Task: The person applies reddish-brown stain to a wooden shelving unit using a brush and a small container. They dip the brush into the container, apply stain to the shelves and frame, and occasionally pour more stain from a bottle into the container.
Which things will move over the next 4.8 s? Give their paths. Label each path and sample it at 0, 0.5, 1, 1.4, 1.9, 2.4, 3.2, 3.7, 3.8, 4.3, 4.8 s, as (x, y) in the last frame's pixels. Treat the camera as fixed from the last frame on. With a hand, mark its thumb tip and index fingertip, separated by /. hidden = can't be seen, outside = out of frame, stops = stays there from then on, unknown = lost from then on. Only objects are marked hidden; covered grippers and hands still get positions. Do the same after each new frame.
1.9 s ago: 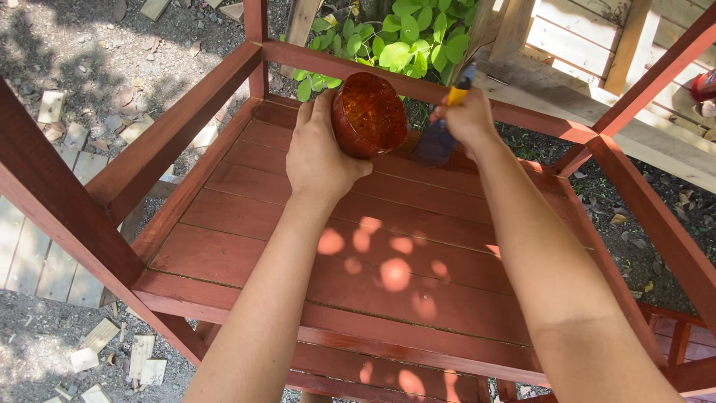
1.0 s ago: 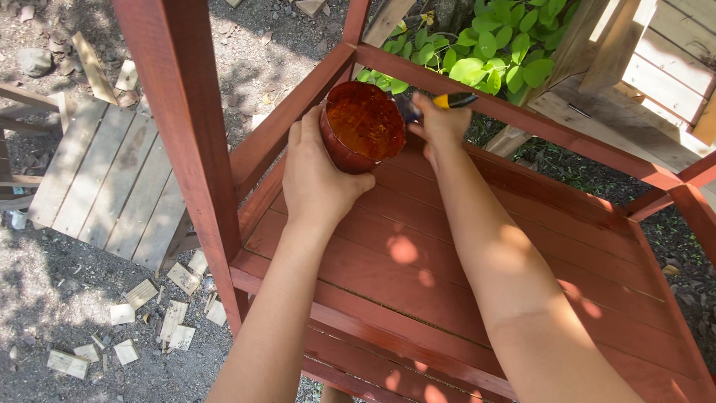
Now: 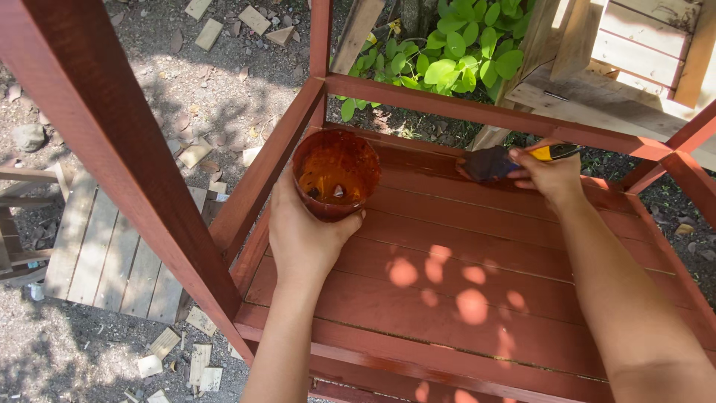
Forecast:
red-stained plastic container: (336, 174) (324, 186) (310, 197) (316, 202) (305, 204) (314, 203) (371, 190) (472, 225) (510, 234) (578, 306) outside
paintbrush with yellow and black handle: (518, 158) (429, 139) (422, 137) (431, 136) (387, 138) (428, 147) (474, 151) (635, 188) (626, 185) (671, 232) outside
left hand: (362, 214)/(302, 161) (360, 216)/(287, 179) (349, 228)/(280, 199) (355, 232)/(285, 203) (347, 231)/(278, 203) (353, 230)/(285, 201) (404, 221)/(338, 184) (497, 254)/(430, 213) (533, 267)/(463, 212) (582, 344)/(512, 262) outside
right hand: (510, 149)/(519, 150) (428, 128)/(448, 131) (420, 124)/(425, 133) (426, 124)/(434, 129) (383, 128)/(393, 133) (424, 139)/(432, 144) (471, 141)/(481, 152) (626, 180)/(644, 189) (628, 178)/(645, 181) (648, 226)/(668, 223) unknown

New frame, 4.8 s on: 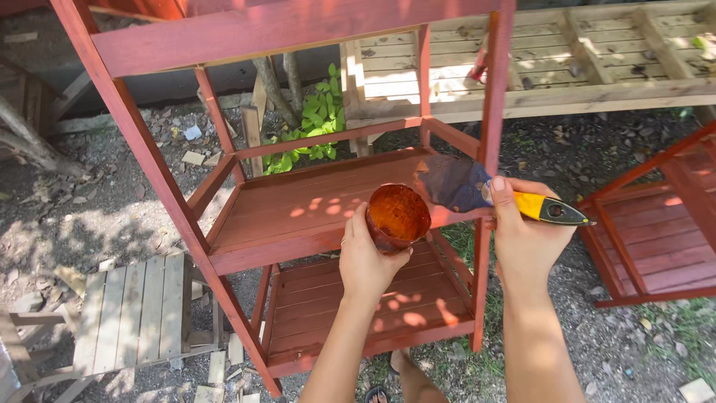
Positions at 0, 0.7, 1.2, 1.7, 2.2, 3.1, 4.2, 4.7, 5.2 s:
red-stained plastic container: (397, 217) (614, 206) (701, 109) (611, 43) (553, 68) (546, 55) stops
paintbrush with yellow and black handle: (500, 195) (675, 203) outside (642, 28) (571, 57) (563, 42) stops
glass bottle of stain: (480, 63) (480, 63) (480, 63) (480, 63) (480, 63) (474, 68) (530, 65) (524, 68) (513, 71)
small silver bottle cap: hidden (505, 20) (505, 20) (505, 20) (505, 20) (503, 19) outside outside outside
left hand: (410, 252)/(363, 204) (652, 239)/(596, 184) outside/(675, 92) (624, 63)/(591, 30) (562, 81)/(535, 63) (484, 68)/(466, 71) (530, 76)/(523, 62) (522, 78)/(515, 67) (508, 79)/(504, 76)
right hand: (492, 184)/(495, 186) outside outside (640, 58)/(628, 47) (588, 74)/(583, 69) (537, 56)/(534, 58) (555, 45)/(554, 51) (567, 40)/(566, 31) (575, 44)/(577, 35)

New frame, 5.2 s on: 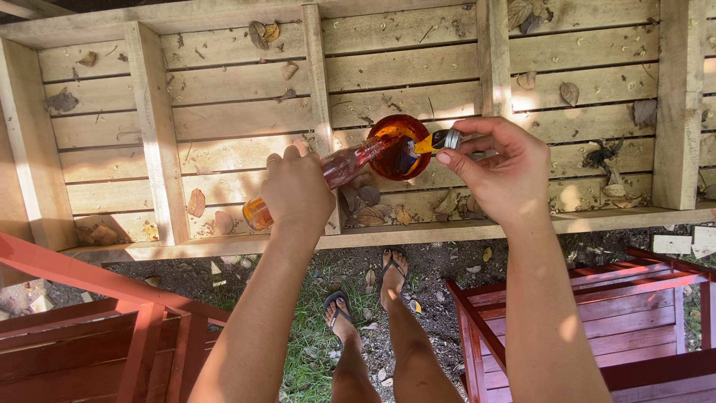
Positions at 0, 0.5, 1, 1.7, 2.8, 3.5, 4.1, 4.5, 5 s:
glass bottle of stain: (324, 177) (325, 180) (323, 187) (351, 177) (418, 200) (468, 169) stops
small silver bottle cap: (452, 140) (454, 152) (446, 156) (404, 136) (456, 176) (493, 167) (499, 162) stops
left hand: (317, 189)/(314, 176) (318, 197)/(307, 179) (319, 205)/(303, 181) (354, 208)/(337, 181) (429, 224)/(412, 185) (488, 183)/(468, 147) stops
right hand: (442, 155)/(454, 128) (441, 167)/(453, 140) (434, 169)/(443, 141) (406, 150)/(400, 121) (446, 173)/(468, 158) (491, 182)/(488, 155) (490, 173)/(497, 156) (505, 180)/(484, 142) (492, 169)/(524, 161)

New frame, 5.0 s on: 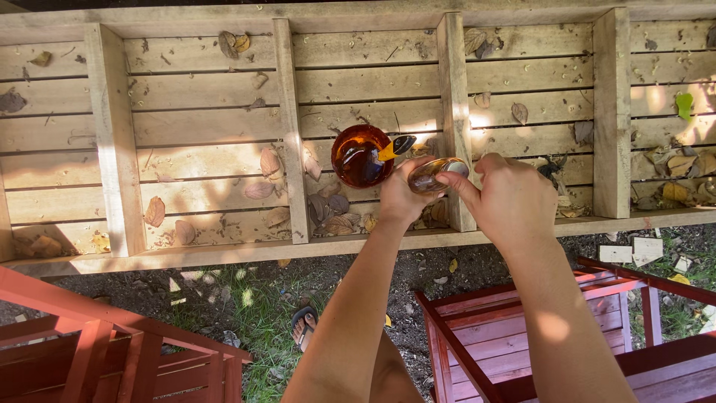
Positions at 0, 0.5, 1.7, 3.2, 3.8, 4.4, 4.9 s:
red-stained plastic container: (362, 156) (362, 156) (360, 153) outside outside hidden hidden
glass bottle of stain: (432, 177) (429, 178) (319, 328) stops
small silver bottle cap: (456, 171) (450, 176) (357, 322) stops
left hand: (445, 196)/(433, 159) (441, 198)/(431, 163) (376, 198)/(327, 166) outside outside outside outside
right hand: (450, 180)/(478, 172) (445, 192)/(444, 160) (452, 174)/(464, 152) outside outside outside unknown

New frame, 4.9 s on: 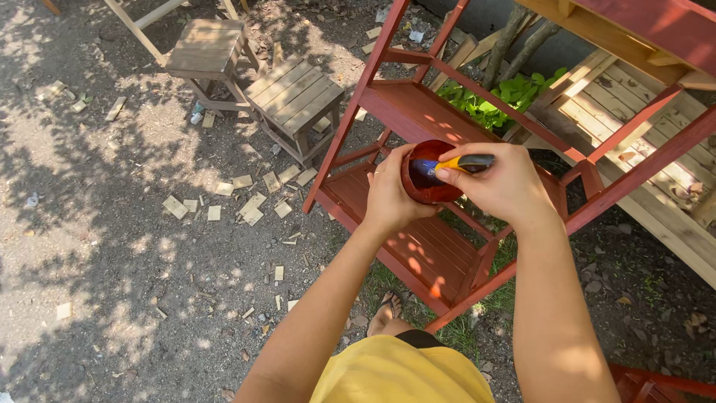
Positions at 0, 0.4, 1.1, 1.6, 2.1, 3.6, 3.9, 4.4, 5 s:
red-stained plastic container: (432, 172) (440, 134) (467, 102) (456, 113) (464, 123) (456, 195) (465, 184) (469, 162) (444, 122)
paintbrush with yellow and black handle: (450, 166) (492, 124) (501, 95) (453, 112) (458, 122) (475, 192) (513, 201) (519, 190) (519, 144)
left hand: (438, 212)/(415, 150) (454, 168)/(426, 111) (471, 135)/(457, 79) (443, 149)/(450, 80) (448, 154)/(459, 99) (428, 222)/(458, 167) (445, 212)/(466, 163) (460, 186)/(464, 136) (451, 143)/(436, 106)
right hand: (442, 176)/(447, 161) (491, 114)/(495, 110) (497, 98)/(509, 92) (447, 127)/(452, 104) (456, 137)/(454, 116) (472, 187)/(484, 184) (514, 199)/(526, 198) (521, 183)/(525, 185) (528, 140)/(528, 142)

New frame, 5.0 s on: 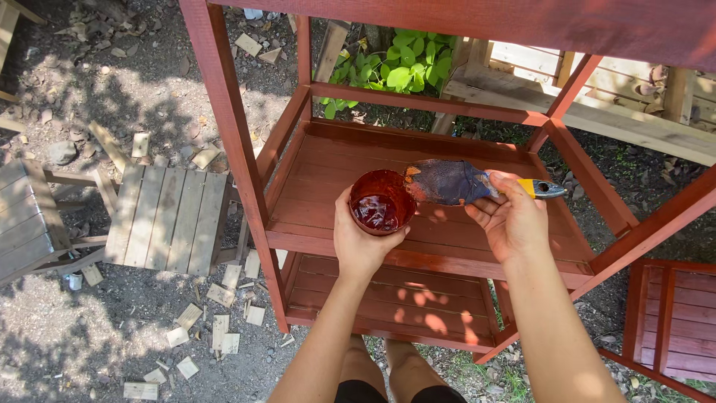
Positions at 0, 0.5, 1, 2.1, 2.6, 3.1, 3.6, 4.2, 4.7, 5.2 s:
red-stained plastic container: (381, 203) (331, 208) (303, 213) (307, 212) (306, 209) (310, 204) (318, 209) (408, 197) (441, 196) (448, 188)
paintbrush with yellow and black handle: (489, 185) (429, 143) (352, 129) (356, 134) (351, 128) (340, 129) (431, 145) (531, 161) (550, 154) (540, 156)
left hand: (408, 228)/(357, 185) (364, 225)/(314, 194) (331, 226)/(278, 206) (335, 223)/(281, 208) (334, 220)/(281, 205) (339, 217)/(288, 200) (345, 224)/(294, 203) (434, 221)/(385, 189) (470, 222)/(417, 185) (473, 213)/(426, 173)
right hand: (498, 177)/(498, 176) (437, 133)/(434, 135) (351, 122)/(352, 126) (350, 127)/(352, 130) (348, 122)/(352, 124) (337, 123)/(342, 125) (428, 140)/(433, 140) (523, 159)/(543, 159) (536, 164)/(551, 166) (533, 164)/(542, 157)

